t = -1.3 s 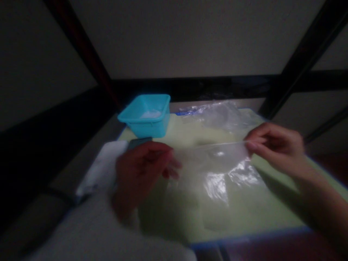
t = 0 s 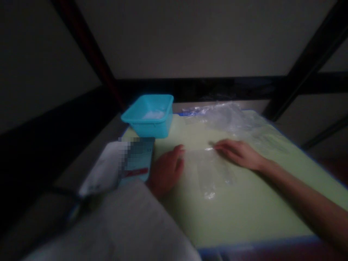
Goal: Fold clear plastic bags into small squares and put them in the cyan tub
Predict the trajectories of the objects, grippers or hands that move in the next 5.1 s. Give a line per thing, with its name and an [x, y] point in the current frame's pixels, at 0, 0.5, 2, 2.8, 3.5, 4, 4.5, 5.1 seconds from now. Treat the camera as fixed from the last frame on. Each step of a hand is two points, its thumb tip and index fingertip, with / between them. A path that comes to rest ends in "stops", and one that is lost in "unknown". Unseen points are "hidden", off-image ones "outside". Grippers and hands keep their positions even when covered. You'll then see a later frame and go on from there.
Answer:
small clear plastic bag: [207, 168] [206, 166] [203, 163] [204, 163] [202, 162] [202, 162] [201, 165] [205, 173]
left hand: [182, 159]/[184, 148] [183, 161]/[186, 150] [185, 162]/[184, 147] [183, 161]/[179, 145] [182, 159]/[178, 142] [183, 161]/[180, 146] stops
right hand: [223, 151]/[215, 148] [223, 151]/[215, 146] [229, 150]/[218, 138] [230, 150]/[220, 138] [228, 147]/[222, 137] [227, 147]/[221, 135] [229, 147]/[222, 143] [236, 162]/[233, 169]

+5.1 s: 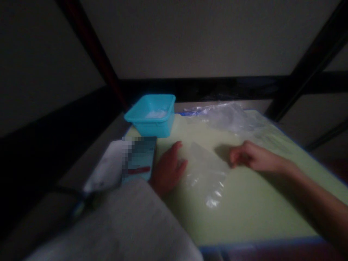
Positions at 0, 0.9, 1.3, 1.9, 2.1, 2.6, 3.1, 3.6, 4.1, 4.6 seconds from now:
left hand: [183, 160]/[182, 145] [184, 160]/[181, 145] [184, 160]/[182, 146] [184, 161]/[182, 146] [184, 161]/[182, 146] [185, 162]/[183, 146] [200, 170]/[198, 150] [205, 179]/[199, 154] [204, 179]/[198, 154] [190, 152]/[201, 155]
right hand: [238, 162]/[235, 169] [228, 155]/[220, 150] [223, 154]/[213, 148] [222, 154]/[214, 141] [222, 170]/[211, 145] [229, 187]/[213, 147] [215, 179]/[206, 146] [210, 182]/[202, 149] [216, 180]/[208, 148] [223, 148]/[212, 150]

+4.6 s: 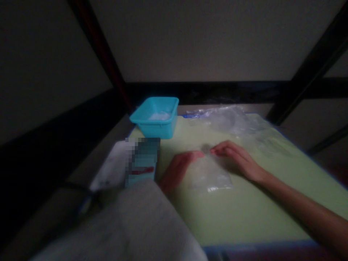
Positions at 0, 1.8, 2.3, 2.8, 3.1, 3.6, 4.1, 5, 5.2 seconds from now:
left hand: [193, 154]/[203, 157] [191, 153]/[192, 159] [191, 154]/[192, 159] [191, 154]/[194, 160] [195, 161]/[198, 162] [202, 175]/[206, 161] [211, 193]/[210, 166] [201, 175]/[196, 152] [201, 174]/[195, 152]
right hand: [225, 150]/[215, 152] [239, 183]/[234, 185] [241, 193]/[238, 195] [246, 198]/[238, 197] [229, 175]/[220, 164] [216, 178]/[211, 149] [215, 178]/[211, 149] unknown

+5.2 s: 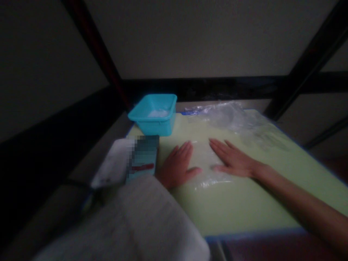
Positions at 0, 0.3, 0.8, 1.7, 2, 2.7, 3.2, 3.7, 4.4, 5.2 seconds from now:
left hand: [200, 170]/[194, 148] [209, 183]/[211, 161] [200, 184]/[202, 167] [193, 159]/[191, 148] [190, 156]/[188, 147] [191, 158]/[191, 149] [190, 158]/[192, 150] [190, 157]/[194, 149] [190, 159]/[194, 153] [195, 170]/[200, 172]

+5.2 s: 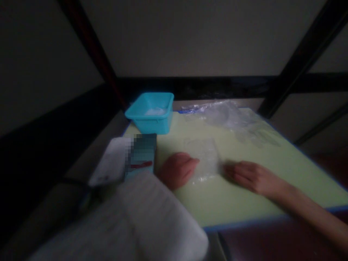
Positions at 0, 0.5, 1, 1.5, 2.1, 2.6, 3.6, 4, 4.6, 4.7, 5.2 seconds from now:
small clear plastic bag: [202, 159] [202, 160] [203, 160] [207, 168] [206, 167] [202, 158] [201, 152] stops
left hand: [193, 166]/[198, 168] [194, 167]/[196, 171] [195, 168]/[197, 171] [197, 171]/[202, 173] [185, 155]/[186, 154] [181, 153]/[183, 151] [182, 154]/[184, 148] [181, 157]/[183, 148] [185, 165]/[184, 146] [185, 165]/[184, 146] [183, 162]/[184, 146]
right hand: [235, 179]/[228, 177] [233, 174]/[223, 171] [228, 162]/[216, 163] [233, 170]/[223, 170] [231, 170]/[221, 169] [218, 151]/[220, 154] [214, 143]/[224, 154] [214, 146]/[216, 148] [217, 146]/[216, 143] stops

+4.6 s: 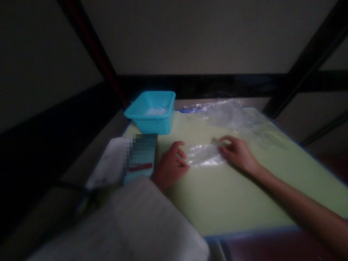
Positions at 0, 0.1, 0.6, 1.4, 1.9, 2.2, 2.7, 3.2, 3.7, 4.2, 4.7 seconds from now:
left hand: [187, 167]/[185, 147] [186, 167]/[185, 148] [184, 164]/[185, 147] [181, 159]/[183, 145] [184, 161]/[187, 151] [184, 160]/[185, 148] [185, 164]/[186, 149] [187, 170]/[189, 150] [187, 157]/[189, 157] [186, 150]/[188, 155] [201, 154]/[203, 145]
right hand: [220, 148]/[218, 144] [220, 148]/[218, 144] [220, 148]/[219, 145] [221, 150]/[219, 145] [222, 151]/[220, 143] [223, 150]/[220, 144] [223, 151]/[221, 143] [224, 150]/[222, 142] [228, 148]/[224, 144] [217, 173]/[211, 148] [215, 176]/[211, 146]

